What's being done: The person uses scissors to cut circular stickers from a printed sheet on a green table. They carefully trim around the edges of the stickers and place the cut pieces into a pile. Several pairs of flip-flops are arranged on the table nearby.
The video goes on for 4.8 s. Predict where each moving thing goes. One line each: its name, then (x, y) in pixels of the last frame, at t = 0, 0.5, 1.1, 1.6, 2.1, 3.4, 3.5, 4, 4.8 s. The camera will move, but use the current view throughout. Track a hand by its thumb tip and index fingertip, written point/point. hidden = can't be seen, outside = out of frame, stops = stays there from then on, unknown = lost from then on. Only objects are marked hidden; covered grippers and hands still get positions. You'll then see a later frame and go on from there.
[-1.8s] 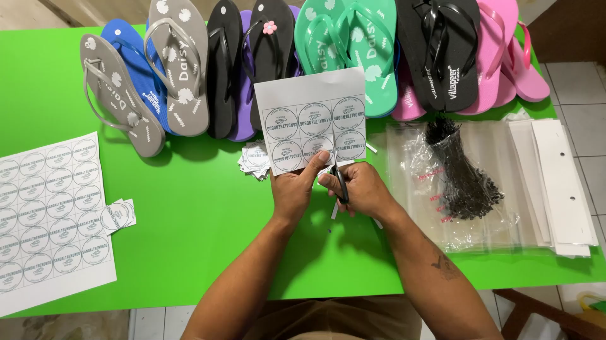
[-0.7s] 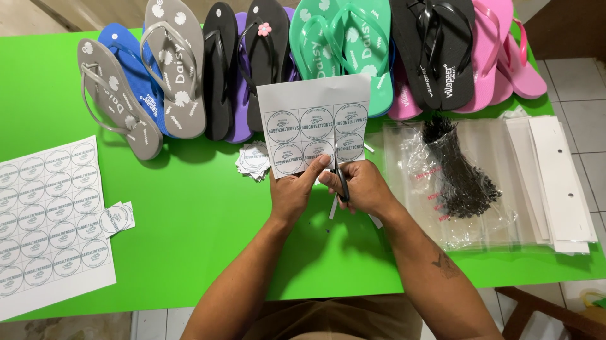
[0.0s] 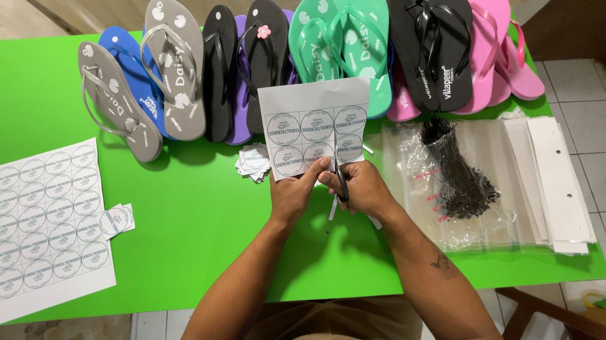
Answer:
black-handled scissors: (340, 176) (342, 174) (347, 173) (348, 173) (350, 171) (356, 164) (356, 164) (357, 163) (362, 161)
small printed sticker sheet: (313, 127) (318, 131) (322, 136) (322, 135) (324, 138) (326, 143) stops
left hand: (329, 156)/(320, 148) (332, 159)/(325, 154) (338, 164)/(332, 157) (337, 164)/(331, 160) (342, 163)/(335, 162) (345, 173)/(337, 160) (346, 173)/(339, 160) (352, 173)/(344, 161) (352, 178)/(346, 165)
right hand: (319, 174)/(332, 194) (322, 171)/(334, 191) (326, 165)/(337, 190) (327, 165)/(338, 189) (329, 162)/(340, 187) (333, 161)/(343, 180) (333, 161)/(344, 180) (335, 159)/(347, 180) (339, 154)/(356, 178)

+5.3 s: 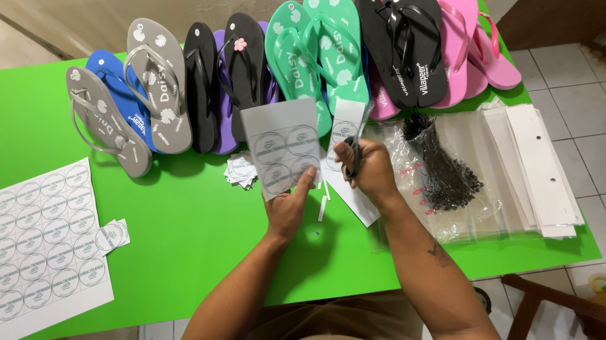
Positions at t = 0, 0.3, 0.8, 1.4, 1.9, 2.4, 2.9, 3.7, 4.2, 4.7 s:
black-handled scissors: (354, 153) (390, 131) (386, 130) (362, 147) (358, 148) (343, 156) (318, 186) stops
small printed sticker sheet: (283, 147) (192, 158) (176, 185) (160, 230) stops
two-sticker paper strip: (347, 127) (345, 136) (357, 125) (323, 141) (309, 144) (279, 145) (281, 147) stops
left hand: (314, 168)/(313, 173) (222, 165)/(245, 159) (178, 184)/(204, 158) (315, 163)/(305, 157) (288, 152)/(284, 152) (288, 149)/(287, 159) (290, 155)/(290, 154) (299, 157)/(300, 157) (298, 158)/(300, 157) (294, 155)/(295, 154)
right hand: (333, 140)/(338, 163) (361, 123)/(386, 119) (363, 127)/(392, 116) (332, 147)/(349, 129) (330, 147)/(347, 130) (319, 155)/(321, 155) (299, 189)/(310, 207) (300, 187)/(311, 204) (299, 187)/(313, 205) (295, 186)/(313, 208)

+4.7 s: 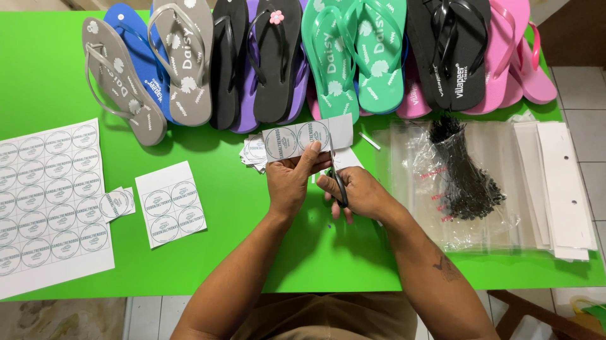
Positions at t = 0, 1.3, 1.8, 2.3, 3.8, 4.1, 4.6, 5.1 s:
black-handled scissors: (337, 177) (337, 176) (336, 176) (338, 176) (360, 153) (375, 148) (351, 166) (333, 187)
two-sticker paper strip: (308, 137) (308, 141) (308, 141) (308, 143) (309, 150) (323, 155) (304, 131) (315, 140)
blank paper offcut: hidden hidden hidden (343, 135) (356, 129) stops
left hand: (318, 144)/(319, 143) (320, 145)/(318, 143) (319, 145)/(317, 143) (324, 146)/(320, 143) (334, 149)/(328, 152) (347, 159)/(337, 163) (295, 131)/(292, 142) (306, 138)/(304, 151)
right hand: (315, 176)/(328, 201) (314, 175)/(329, 198) (313, 176)/(330, 199) (314, 173)/(329, 196) (330, 156)/(338, 157) (345, 150)/(351, 152) (341, 154)/(335, 182) (314, 191)/(328, 205)

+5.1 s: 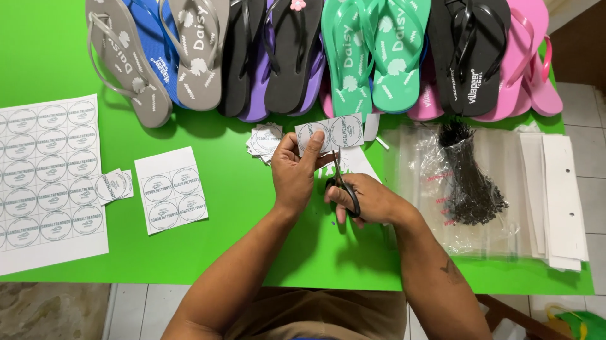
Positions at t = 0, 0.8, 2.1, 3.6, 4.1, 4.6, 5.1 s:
two-sticker paper strip: (329, 134) (336, 140) (333, 136) (340, 138) (341, 140) (343, 142) hidden
left hand: (320, 132)/(317, 145) (330, 134)/(322, 148) (325, 132)/(320, 144) (334, 133)/(326, 143) (333, 137)/(325, 145) (335, 140)/(326, 149) (338, 139)/(330, 142)
right hand: (324, 187)/(334, 201) (321, 180)/(341, 211) (321, 178)/(335, 203) (319, 169)/(333, 197) (319, 168)/(332, 196) (325, 168)/(336, 194) (325, 170)/(338, 195)

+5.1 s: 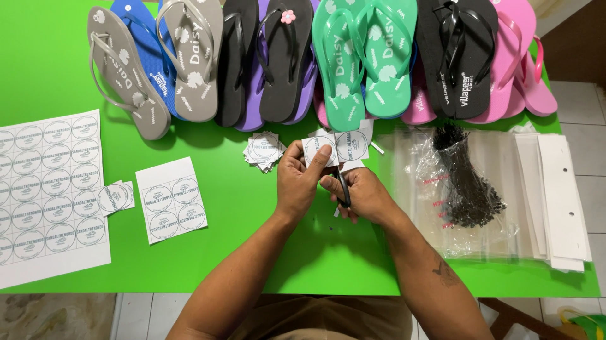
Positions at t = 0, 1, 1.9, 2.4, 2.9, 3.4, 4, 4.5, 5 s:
black-handled scissors: (342, 182) (373, 155) (364, 157) (368, 151) (369, 152) (358, 152) (359, 153) (349, 172) (401, 147)
small printed sticker sheet: (171, 199) (171, 199) (171, 199) (171, 199) (171, 199) (185, 210) (203, 218) (270, 211) (346, 125)
single square-cut round sticker: (320, 152) (289, 153) (317, 160) (263, 149) (260, 151) stops
single square-cut round sticker: (352, 145) (318, 143) (330, 156) (263, 148) hidden hidden hidden hidden hidden
left hand: (330, 146)/(322, 149) (308, 138)/(293, 134) (327, 153)/(322, 139) (276, 142)/(249, 135) (283, 151)/(240, 133) (242, 188)/(197, 167) (210, 214)/(166, 206) (279, 215)/(265, 184) (331, 146)/(325, 134)
right hand: (319, 177)/(334, 201) (340, 163)/(354, 143) (333, 164)/(353, 146) (338, 155)/(359, 140) (341, 154)/(362, 139) (329, 160)/(352, 145) (330, 158)/(352, 143) (321, 197)/(328, 156) (370, 138)/(396, 136)

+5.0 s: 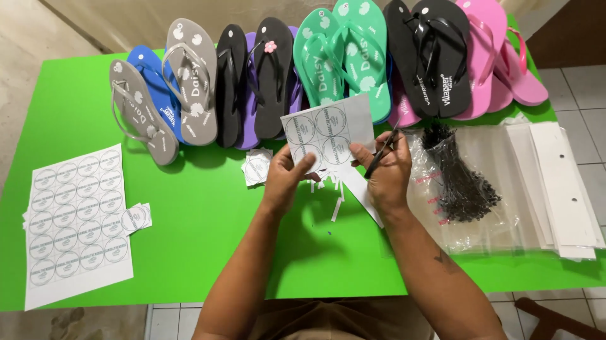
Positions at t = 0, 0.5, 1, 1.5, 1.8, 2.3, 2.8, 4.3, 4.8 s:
black-handled scissors: (384, 149) (380, 150) (332, 185) stops
small printed sticker sheet: (329, 134) (321, 136) (264, 129) (294, 138) stops
left hand: (316, 154)/(314, 145) (331, 159)/(327, 161) (284, 141)/(282, 141) (310, 154)/(308, 148) stops
right hand: (354, 144)/(379, 139) (351, 145)/(375, 139) (318, 187)/(325, 205) (317, 189)/(324, 203) (316, 188)/(327, 207) (316, 188)/(328, 210) (316, 185)/(330, 207) stops

